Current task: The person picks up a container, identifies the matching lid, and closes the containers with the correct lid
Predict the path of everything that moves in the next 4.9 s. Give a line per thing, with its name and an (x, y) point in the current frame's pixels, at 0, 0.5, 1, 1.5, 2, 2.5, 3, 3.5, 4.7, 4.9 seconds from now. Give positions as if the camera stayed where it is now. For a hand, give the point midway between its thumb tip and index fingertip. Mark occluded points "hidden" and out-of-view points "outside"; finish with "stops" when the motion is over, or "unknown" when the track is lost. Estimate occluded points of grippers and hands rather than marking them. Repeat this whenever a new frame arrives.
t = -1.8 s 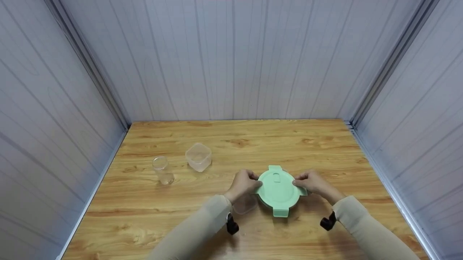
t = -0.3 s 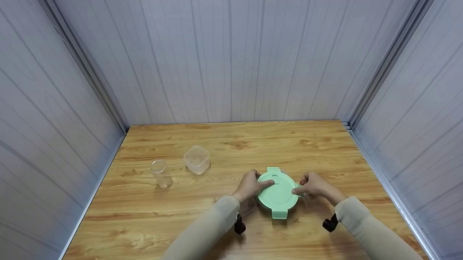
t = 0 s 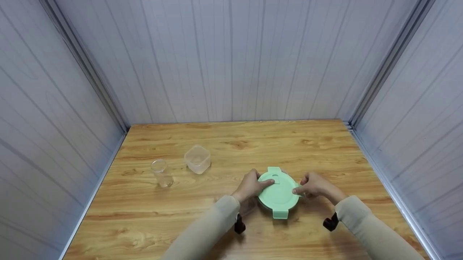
right hand: (296, 189) (294, 190) (294, 189) (294, 189) (293, 189) (291, 188) (287, 176) (278, 171) (273, 173) (274, 174)

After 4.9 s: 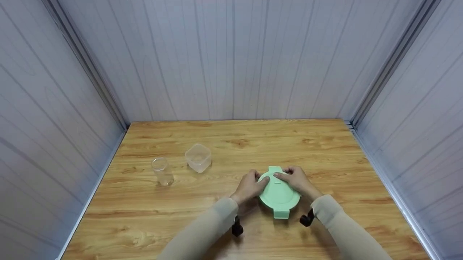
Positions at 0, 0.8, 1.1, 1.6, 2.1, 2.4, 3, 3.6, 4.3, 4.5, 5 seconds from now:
left hand: (263, 177) (257, 184) stops

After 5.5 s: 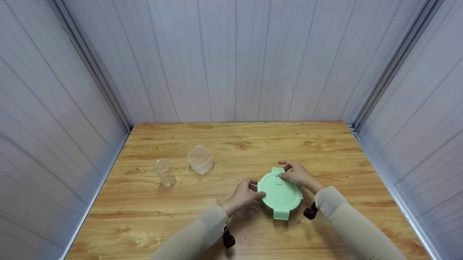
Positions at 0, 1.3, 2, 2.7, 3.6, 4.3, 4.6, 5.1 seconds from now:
left hand: (260, 187) (264, 182) (265, 180) (265, 189) (263, 181) (262, 175) stops
right hand: (276, 168) (286, 175) (289, 175) (279, 174) (284, 178) (286, 177) (292, 176) (295, 180)

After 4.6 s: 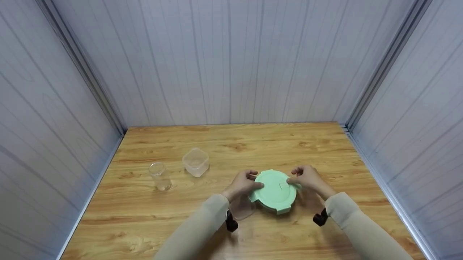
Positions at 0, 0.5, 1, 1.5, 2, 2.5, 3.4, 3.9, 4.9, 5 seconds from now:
left hand: (259, 178) (261, 179) (261, 179) (261, 179) (261, 179) (261, 179) (259, 179) (255, 182) (255, 190) (255, 190)
right hand: (287, 177) (290, 181) (289, 183) (288, 183) (288, 183) (287, 184) (277, 170) (273, 170) stops

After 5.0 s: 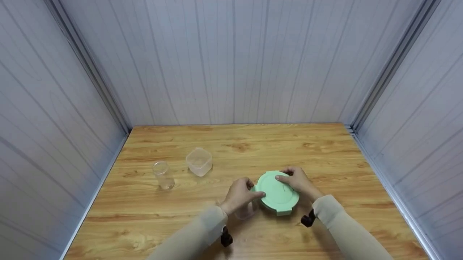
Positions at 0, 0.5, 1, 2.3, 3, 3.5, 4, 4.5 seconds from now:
right hand: (275, 174) (275, 174) (275, 174) (275, 173) (277, 174) (282, 177) (284, 183) (285, 184)

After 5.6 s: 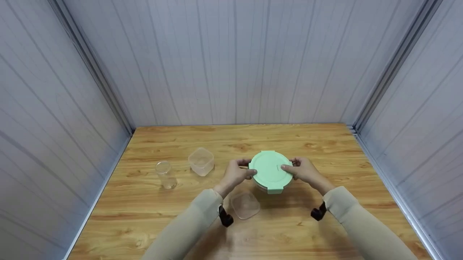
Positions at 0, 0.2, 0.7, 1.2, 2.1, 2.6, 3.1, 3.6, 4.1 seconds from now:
round container with mint green clip lid: (271, 171) (270, 167) (262, 158) (258, 157) (253, 154) stops
left hand: (253, 165) (251, 160) (243, 153) (240, 151) (236, 150) (236, 152) (234, 152) (234, 153) (233, 158)
right hand: (281, 163) (280, 159) (275, 152) (271, 150) (268, 149) stops

